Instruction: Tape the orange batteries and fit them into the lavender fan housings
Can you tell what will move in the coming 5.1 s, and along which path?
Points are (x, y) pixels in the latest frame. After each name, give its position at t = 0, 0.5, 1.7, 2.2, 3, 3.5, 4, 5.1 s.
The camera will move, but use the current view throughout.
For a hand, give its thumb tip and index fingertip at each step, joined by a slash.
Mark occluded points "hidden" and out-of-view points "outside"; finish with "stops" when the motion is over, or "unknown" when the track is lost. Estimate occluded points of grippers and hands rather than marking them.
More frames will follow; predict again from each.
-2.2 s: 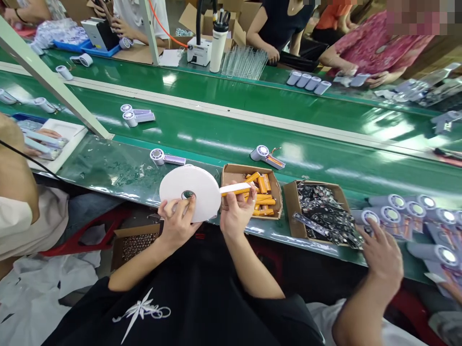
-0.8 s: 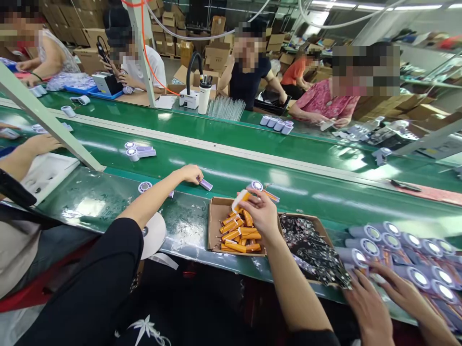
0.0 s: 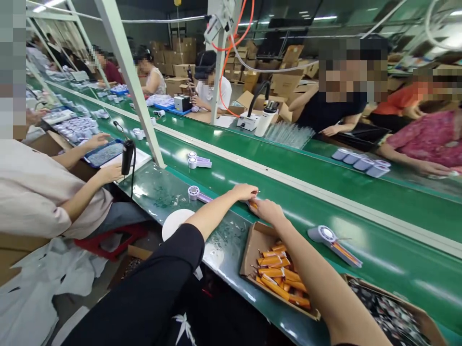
white tape roll: (178, 227) (178, 227) (185, 231) (183, 218) (175, 201) (183, 211) (214, 236) (188, 221)
lavender fan housing: (249, 202) (254, 202) (263, 202) (311, 225) stops
orange battery: (253, 204) (258, 208) (267, 209) (318, 233) stops
orange battery: hidden hidden hidden hidden hidden (277, 246) (262, 251) (327, 270)
left hand: (256, 198)/(256, 198) (261, 200)/(261, 201) (176, 255)/(183, 226) (181, 240)/(184, 222) (184, 223)/(177, 203) (182, 231)/(185, 214) (201, 249)/(215, 239) (185, 252)/(191, 228)
right hand: (251, 206)/(251, 202) (259, 211)/(257, 208) (263, 205)/(260, 207) (221, 238)/(217, 233) (270, 255)/(267, 253) (273, 245)/(270, 237) (258, 255)/(267, 249) (324, 268)/(332, 261)

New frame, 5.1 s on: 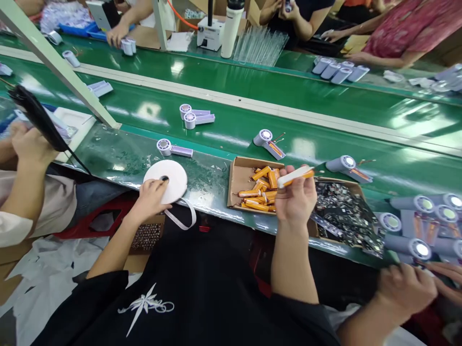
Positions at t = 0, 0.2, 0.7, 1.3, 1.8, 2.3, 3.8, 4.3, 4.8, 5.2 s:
white tape roll: (165, 182) (161, 181) (159, 180) (159, 180) (159, 180) (159, 180) (159, 180) (158, 181) (129, 153) (117, 143)
lavender fan housing: (173, 149) (173, 149) (194, 143) (226, 145) (230, 145) (235, 145) (250, 143) (283, 149) stops
orange battery: (297, 177) (269, 183) (301, 178) (242, 137) (236, 143) (237, 145) (258, 143) (294, 148) stops
left hand: (173, 210)/(171, 187) (171, 181)/(169, 169) (190, 146)/(192, 148) (225, 138)/(226, 140) (232, 137)/(232, 138) (236, 138)/(236, 139) (238, 144)/(240, 131) (157, 203)/(159, 185) (151, 176)/(131, 159) (154, 166)/(130, 152)
right hand: (295, 176)/(300, 168) (270, 182)/(281, 175) (300, 177)/(313, 167) (239, 137)/(246, 130) (235, 150)/(235, 143) (232, 151)/(233, 148) (264, 152)/(264, 154) (227, 213)/(229, 221) (179, 233)/(180, 231) (263, 175)/(252, 172)

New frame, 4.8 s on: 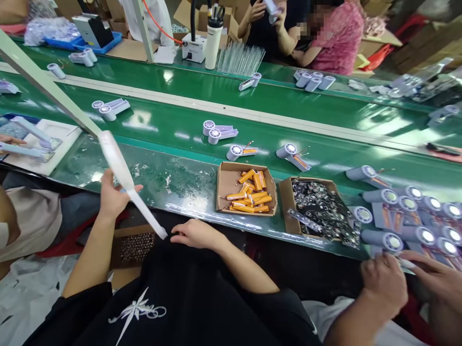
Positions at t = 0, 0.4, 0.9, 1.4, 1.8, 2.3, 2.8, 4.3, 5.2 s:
white tape roll: (117, 163) (105, 154) (178, 180) (187, 186) (190, 187) (184, 195) (167, 179) stops
lavender fan housing: (217, 128) (217, 128) (217, 128) (217, 128) (217, 128) (217, 128) (217, 128) (217, 133) (221, 137)
orange battery: hidden hidden (242, 185) (226, 195) (220, 199) (306, 182) (300, 178) (271, 186) (228, 139)
left hand: (141, 185)/(120, 169) (142, 175)/(118, 162) (178, 202)/(176, 181) (178, 203)/(188, 189) (181, 204)/(193, 190) (180, 217)/(188, 199) (234, 154)/(234, 138) (206, 147)/(213, 145) (227, 137)/(225, 141)
right hand: (169, 241)/(171, 239) (249, 179)/(239, 177) (241, 183)/(237, 172) (228, 191)/(223, 179) (215, 200)/(218, 187) (293, 183)/(303, 178) (277, 188)/(288, 193) (263, 190)/(269, 183) (230, 150)/(229, 145)

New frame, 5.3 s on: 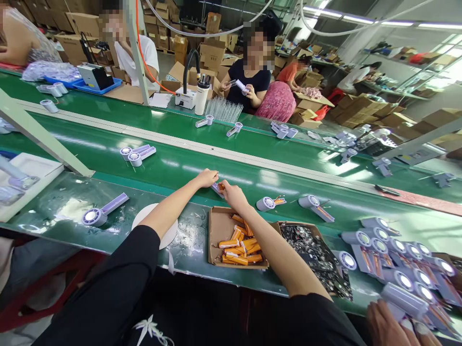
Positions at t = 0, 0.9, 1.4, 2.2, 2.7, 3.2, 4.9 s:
white tape roll: (155, 226) (155, 224) (168, 223) (184, 209) (194, 222) (198, 224) (171, 223)
lavender fan housing: (215, 185) (264, 200) stops
lavender fan housing: (142, 155) (142, 155) (142, 155) (142, 155) (142, 155) (142, 155) (175, 163)
orange battery: (221, 186) (271, 206) stops
orange battery: hidden hidden hidden hidden (239, 247) (239, 256) (256, 245)
left hand: (218, 177)/(216, 180) (147, 250)/(157, 232) (162, 239)/(167, 224) (185, 237)/(182, 212) (178, 243)/(191, 225) (180, 240)/(197, 227) (178, 171)/(178, 163)
right hand: (221, 191)/(219, 185) (237, 260)/(232, 265) (166, 285)/(167, 295) (219, 241)/(216, 242) (240, 237)/(231, 234) (242, 241)/(237, 234) (255, 245)/(266, 240)

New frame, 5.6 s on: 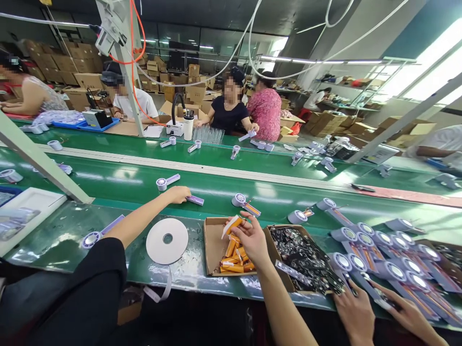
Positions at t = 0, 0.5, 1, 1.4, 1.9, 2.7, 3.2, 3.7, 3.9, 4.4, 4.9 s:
white tape roll: (167, 239) (167, 239) (167, 239) (167, 239) (167, 239) (167, 233) (113, 218) (155, 225) (169, 228) (186, 237) (188, 241)
lavender fan housing: (190, 198) (192, 199) (195, 200) (200, 200) (203, 200) (212, 210) stops
orange battery: (232, 227) (205, 194) (203, 197) (206, 202) (209, 201) (219, 212) stops
orange battery: hidden hidden hidden hidden hidden hidden hidden (232, 228) (234, 226) (233, 248) (224, 253)
left hand: (184, 202)/(189, 203) (193, 202)/(194, 204) (197, 201)/(198, 202) (204, 195)/(203, 198) (204, 194)/(203, 189) (161, 262)/(167, 239) (154, 245)/(136, 221) unknown
right hand: (232, 227)/(237, 216) (206, 198)/(208, 189) (205, 202)/(204, 194) (206, 206)/(204, 202) (210, 204)/(206, 199) (198, 254)/(195, 246) (174, 296)/(171, 285) (231, 229)/(231, 231) (233, 221)/(231, 222) (223, 246)/(227, 238) (225, 242)/(217, 248)

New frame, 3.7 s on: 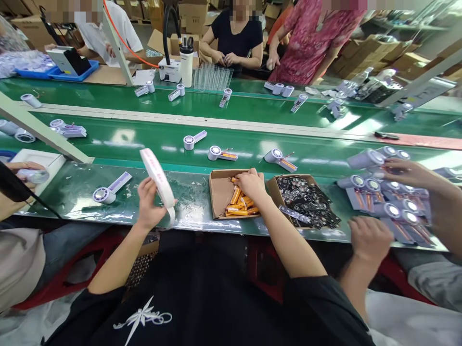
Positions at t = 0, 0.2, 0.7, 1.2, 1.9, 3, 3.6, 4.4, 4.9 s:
white tape roll: (159, 178) (174, 181) (192, 188) (194, 192) (194, 192) (191, 183) (160, 190) stops
lavender fan housing: (193, 140) (193, 140) (193, 140) (193, 140) (193, 140) (193, 140) (193, 140) (214, 159) (214, 158)
orange battery: (236, 180) (239, 177) (239, 194) (230, 200) (229, 206) (228, 186) (257, 186) (241, 189) (227, 159)
right hand: (235, 181)/(235, 183) (239, 172)/(236, 174) (230, 192)/(233, 186) (231, 189)/(223, 196) (232, 192)/(226, 204) (224, 189)/(227, 180) (258, 186)/(268, 183) (240, 191)/(243, 184) (225, 160)/(227, 151)

